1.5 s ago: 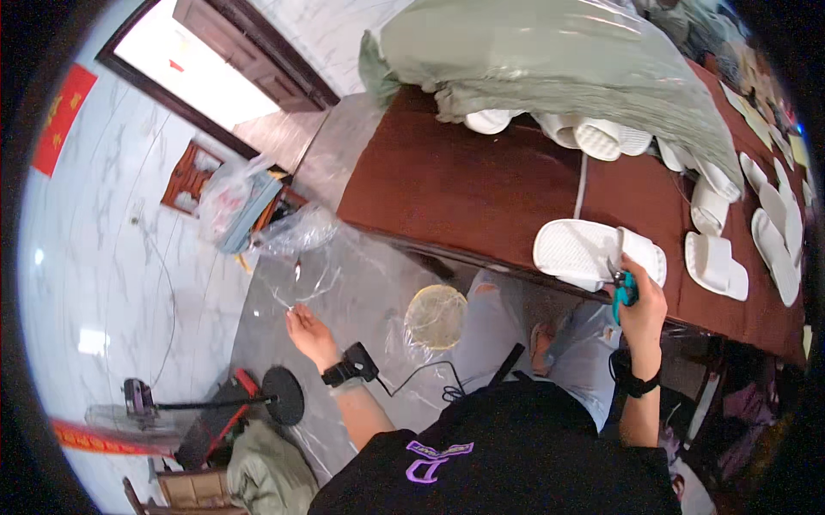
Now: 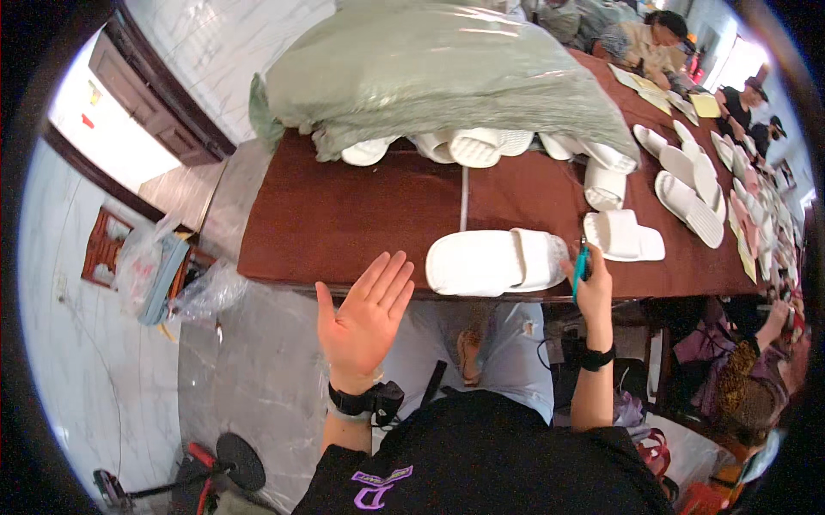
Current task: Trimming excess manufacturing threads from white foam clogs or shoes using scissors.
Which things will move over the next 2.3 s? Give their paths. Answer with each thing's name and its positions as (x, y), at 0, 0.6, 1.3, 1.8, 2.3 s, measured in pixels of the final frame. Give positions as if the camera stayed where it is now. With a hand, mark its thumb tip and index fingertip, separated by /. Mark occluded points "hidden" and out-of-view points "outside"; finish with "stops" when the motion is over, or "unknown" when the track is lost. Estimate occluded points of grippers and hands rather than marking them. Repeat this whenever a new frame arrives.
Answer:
white foam slipper: (496, 261) (494, 264) (545, 262) (750, 194) (750, 194)
teal-handled scissors: (581, 264) (580, 271) (605, 317) (693, 231) (624, 315)
left hand: (319, 281)/(387, 256) (434, 272)/(433, 248) (421, 281)/(443, 260) (432, 212)/(442, 206) (454, 145)/(448, 134)
right hand: (566, 264)/(584, 247) (560, 272)/(569, 258) (602, 296)/(589, 280) (700, 218)/(695, 214) (621, 306)/(619, 299)

